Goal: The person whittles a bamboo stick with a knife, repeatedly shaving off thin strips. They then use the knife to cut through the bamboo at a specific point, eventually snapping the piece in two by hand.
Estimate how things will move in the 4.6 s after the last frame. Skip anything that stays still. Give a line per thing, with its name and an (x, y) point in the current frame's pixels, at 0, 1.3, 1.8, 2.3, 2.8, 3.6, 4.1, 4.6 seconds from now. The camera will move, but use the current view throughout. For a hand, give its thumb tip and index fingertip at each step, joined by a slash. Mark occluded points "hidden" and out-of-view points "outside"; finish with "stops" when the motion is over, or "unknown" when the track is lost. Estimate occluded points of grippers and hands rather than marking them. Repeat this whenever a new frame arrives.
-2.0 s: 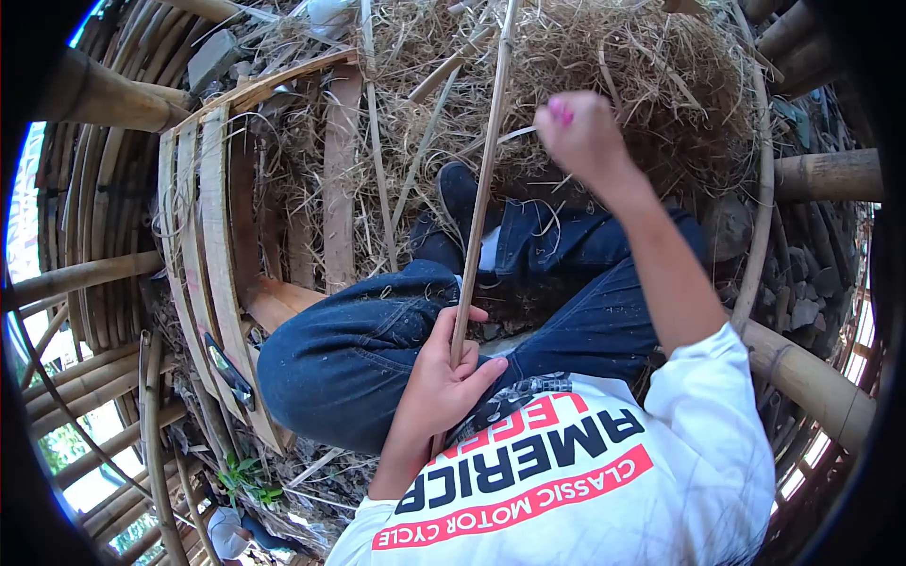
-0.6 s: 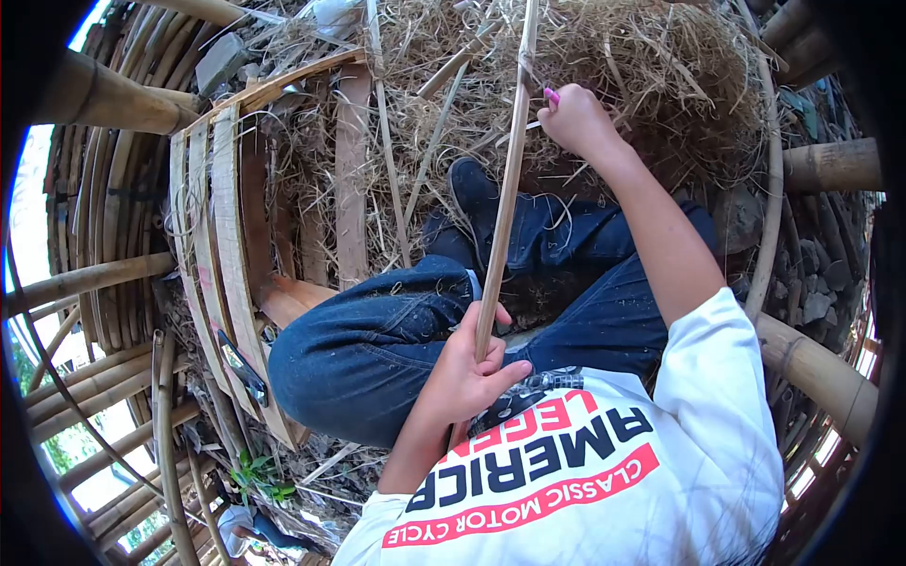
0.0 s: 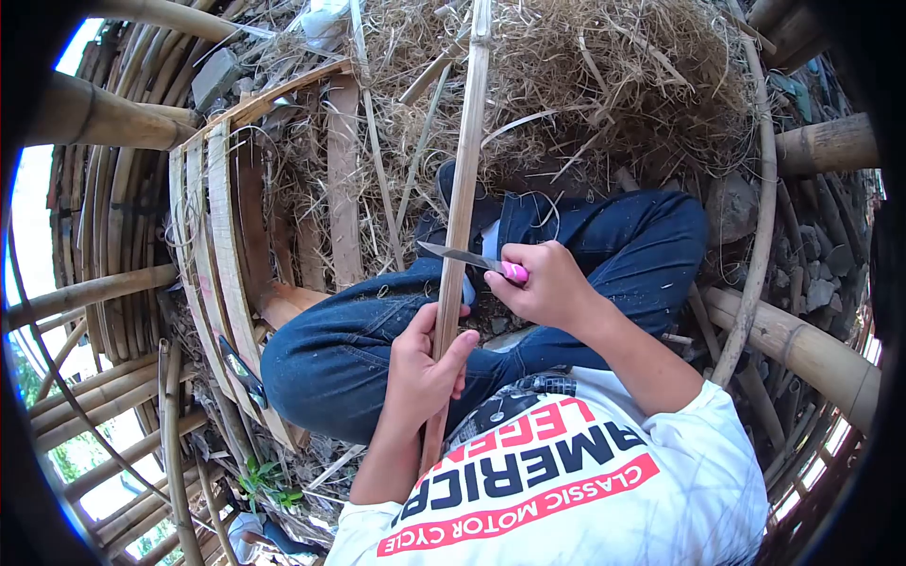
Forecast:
long flat bamboo stick: (460, 212) (471, 215) (468, 226) (476, 217) (470, 190) (440, 119) (466, 116) (474, 123)
pink-handled knife: (484, 263) (480, 200) (472, 236) (512, 105) (537, 146) (441, 218) (479, 234) (478, 200)
left hand: (471, 326)/(460, 306) (502, 360)/(474, 337) (497, 359)/(475, 331) (496, 368)/(477, 337) (492, 365)/(470, 342) (411, 410)/(443, 441) (470, 385)/(453, 383) (443, 366)/(463, 380)
right hand: (495, 274)/(514, 275) (498, 206)/(515, 213) (505, 233)/(516, 226) (536, 119)/(546, 115) (519, 147)/(535, 160) (410, 246)/(394, 225) (430, 246)/(430, 226) (448, 225)/(440, 221)

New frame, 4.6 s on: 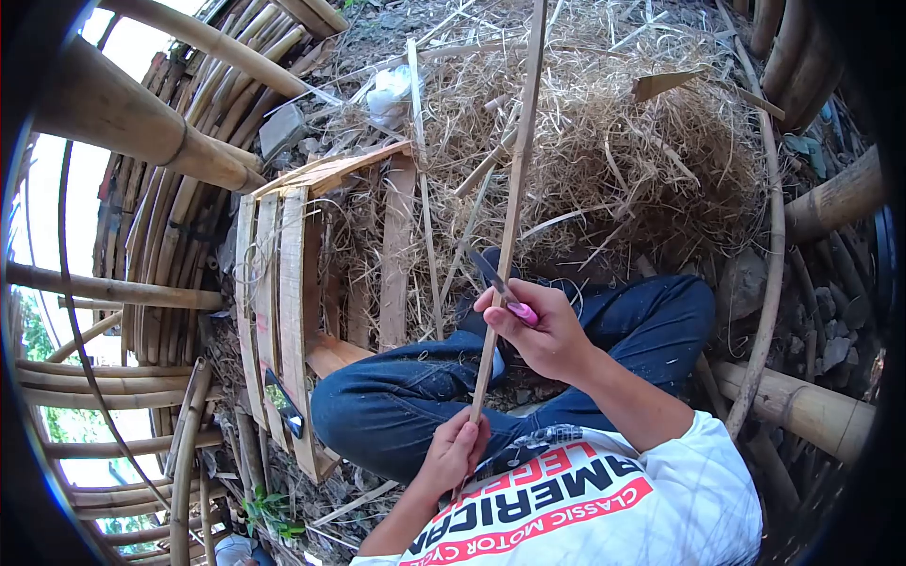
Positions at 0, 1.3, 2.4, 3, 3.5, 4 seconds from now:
long flat bamboo stick: (510, 233) (506, 241) (493, 261) (494, 271) stops
pink-handled knife: (507, 294) (502, 300) (490, 330) (492, 294) (485, 298) (504, 239)
left hand: (470, 414)/(484, 428) (479, 395)/(482, 394) (475, 395)/(472, 394) (479, 393)/(475, 395) stops
right hand: (485, 311)/(480, 306) (505, 312)/(544, 311) (488, 338)/(522, 328) (495, 305)/(529, 306) (484, 305)/(519, 310) (510, 247)/(538, 259)

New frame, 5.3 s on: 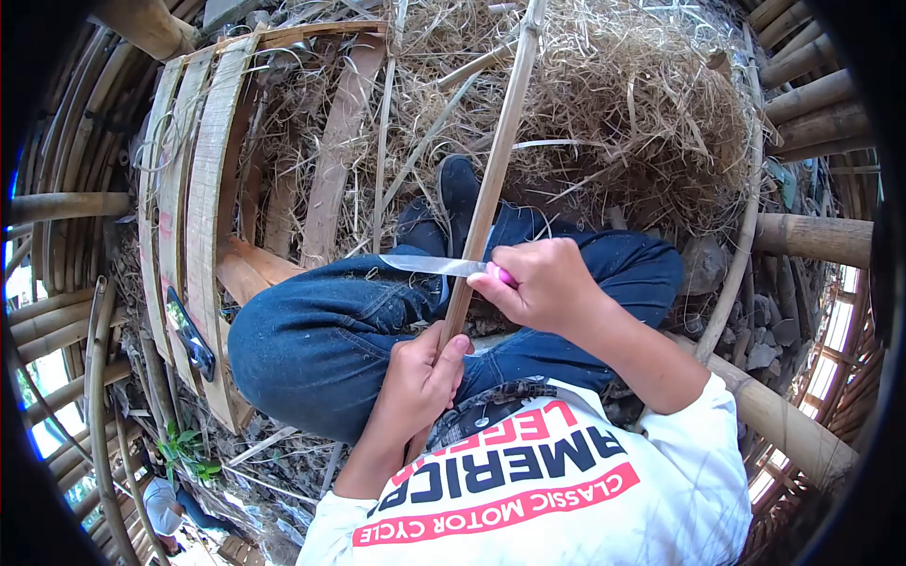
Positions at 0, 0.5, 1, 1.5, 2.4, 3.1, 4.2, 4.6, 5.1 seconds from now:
long flat bamboo stick: (486, 205) (481, 209) (480, 219) (488, 220) (490, 233) (475, 238) (485, 247) (486, 250) (485, 254)
pink-handled knife: (464, 267) (465, 263) (495, 192) (458, 282) (471, 296) (496, 255) (463, 287) (485, 243) (529, 233)
left hand: (462, 331)/(464, 348) (461, 332)/(463, 351) (461, 335)/(459, 350) (484, 352)/(468, 354) (467, 342)/(470, 338) (459, 344)/(459, 348) (467, 337)/(463, 339) stops
right hand: (470, 279)/(508, 278) (474, 266)/(516, 263) (497, 204)/(529, 217) (465, 293)/(506, 299) (475, 306)/(514, 297) (494, 272)/(535, 272) (467, 299)/(504, 303) (491, 257)/(517, 273) (513, 243)/(537, 263)

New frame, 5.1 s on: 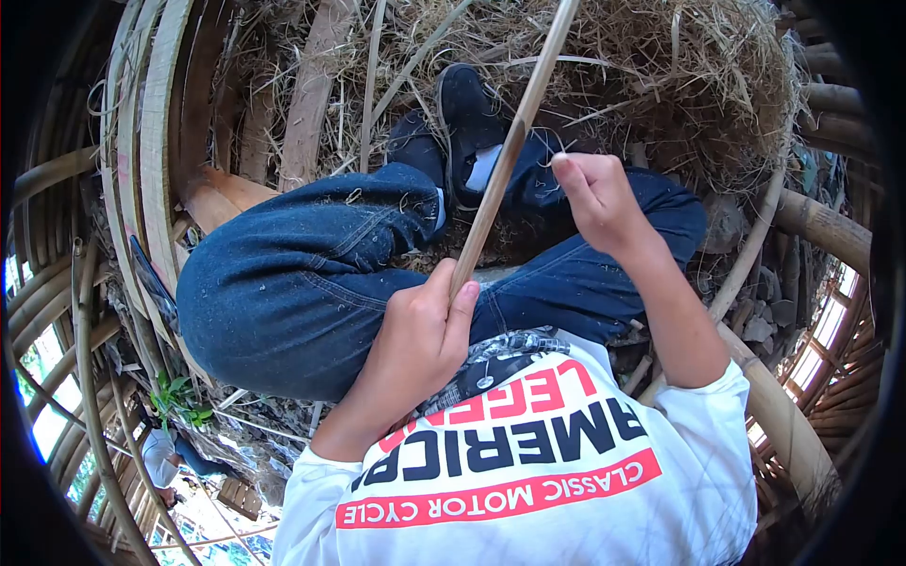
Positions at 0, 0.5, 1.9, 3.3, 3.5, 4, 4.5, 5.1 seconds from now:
long flat bamboo stick: (500, 177) (505, 180) (468, 203) (456, 200) (459, 193) (467, 193) (476, 197) (476, 208)
pink-handled knife: (556, 156) (488, 211) (477, 200) (545, 101) (484, 170) (455, 205) (469, 200) (478, 208)
left hand: (468, 280)/(462, 293) (476, 285)/(462, 289) (458, 272)/(453, 285) (448, 266)/(440, 276) (448, 270)/(445, 280) (457, 277)/(461, 290) stops
right hand: (536, 166)/(561, 195) (503, 215)/(513, 224) (502, 201)/(511, 208) (523, 100)/(536, 114) (494, 192)/(512, 207) (480, 216)/(501, 229) (488, 206)/(504, 222) (509, 208)/(521, 224)

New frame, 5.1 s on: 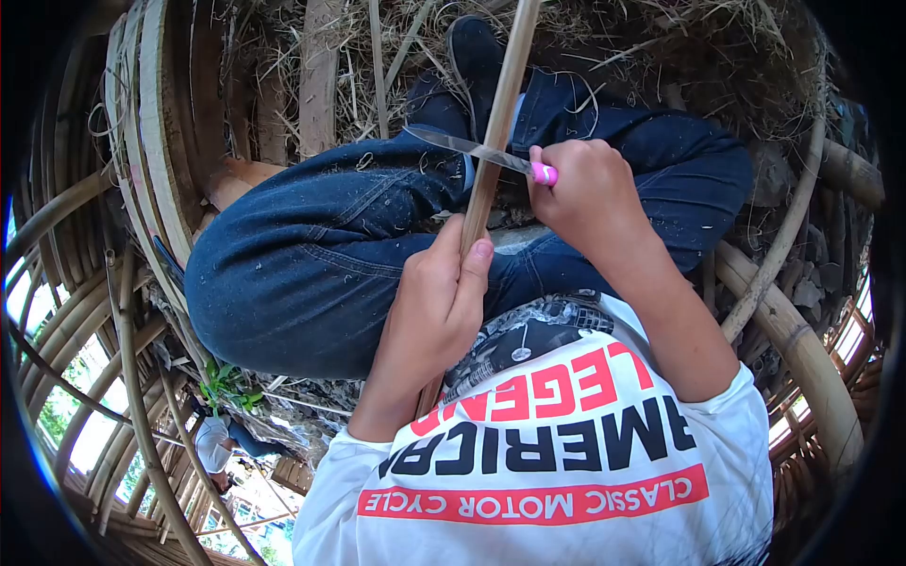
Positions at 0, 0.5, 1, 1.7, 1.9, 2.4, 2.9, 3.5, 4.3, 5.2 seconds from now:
long flat bamboo stick: (491, 156) (449, 165) (455, 153) (456, 153) (453, 155) (459, 153) (459, 151) (468, 149) (489, 54) (602, 61)
pink-handled knife: (498, 157) (463, 137) (597, 122) (451, 134) (465, 91) (445, 143) (460, 138) (471, 120) (628, 26) (603, 40)
left hand: (482, 239)/(479, 254) (455, 221)/(464, 235) (451, 234)/(457, 253) (463, 232)/(457, 242) (455, 227)/(450, 237) (461, 230)/(456, 242) (457, 229)/(460, 237) (463, 229)/(460, 240) (482, 241)/(471, 253) (524, 303)/(511, 290)
right hand: (532, 154)/(548, 172) (497, 138)/(508, 138) (569, 123)/(583, 143) (480, 116)/(504, 129) (486, 93)/(502, 99) (473, 145)/(494, 153) (484, 141)/(501, 149) (507, 122)/(523, 121) (662, 70)/(654, 47) (649, 47)/(646, 39)

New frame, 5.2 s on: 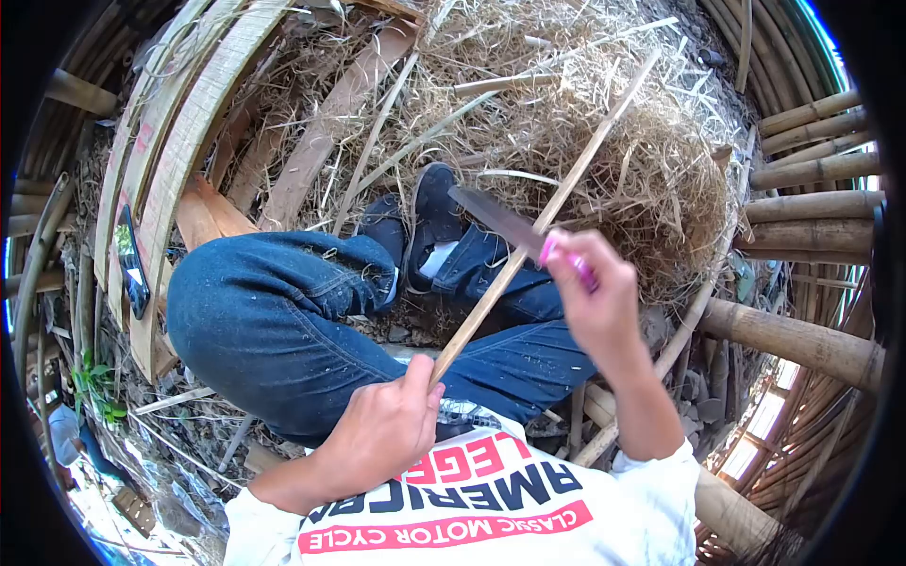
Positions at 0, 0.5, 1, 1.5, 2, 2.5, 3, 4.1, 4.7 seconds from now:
long flat bamboo stick: (524, 249) (518, 264) (507, 282) (514, 287) (519, 295) (507, 303) (501, 309) (494, 300) (497, 298)
pink-handled knife: (529, 239) (517, 267) (516, 276) (547, 250) (547, 261) (535, 277) (543, 276) (479, 337) (502, 316)
left hand: (435, 385)/(427, 375) (440, 387)/(427, 380) (440, 396)/(430, 382) (443, 399)/(433, 383) (446, 407)/(435, 387) (442, 404)/(434, 385) (442, 407)/(433, 388) (444, 394)/(426, 389) (439, 397)/(428, 387)
right hand: (553, 249)/(554, 243) (537, 278)/(541, 270) (542, 283)/(544, 274) (563, 268)/(568, 265) (565, 270)/(570, 266) (548, 297)/(553, 288) (546, 307)/(552, 295) (506, 349)/(508, 336) (515, 334)/(521, 322)

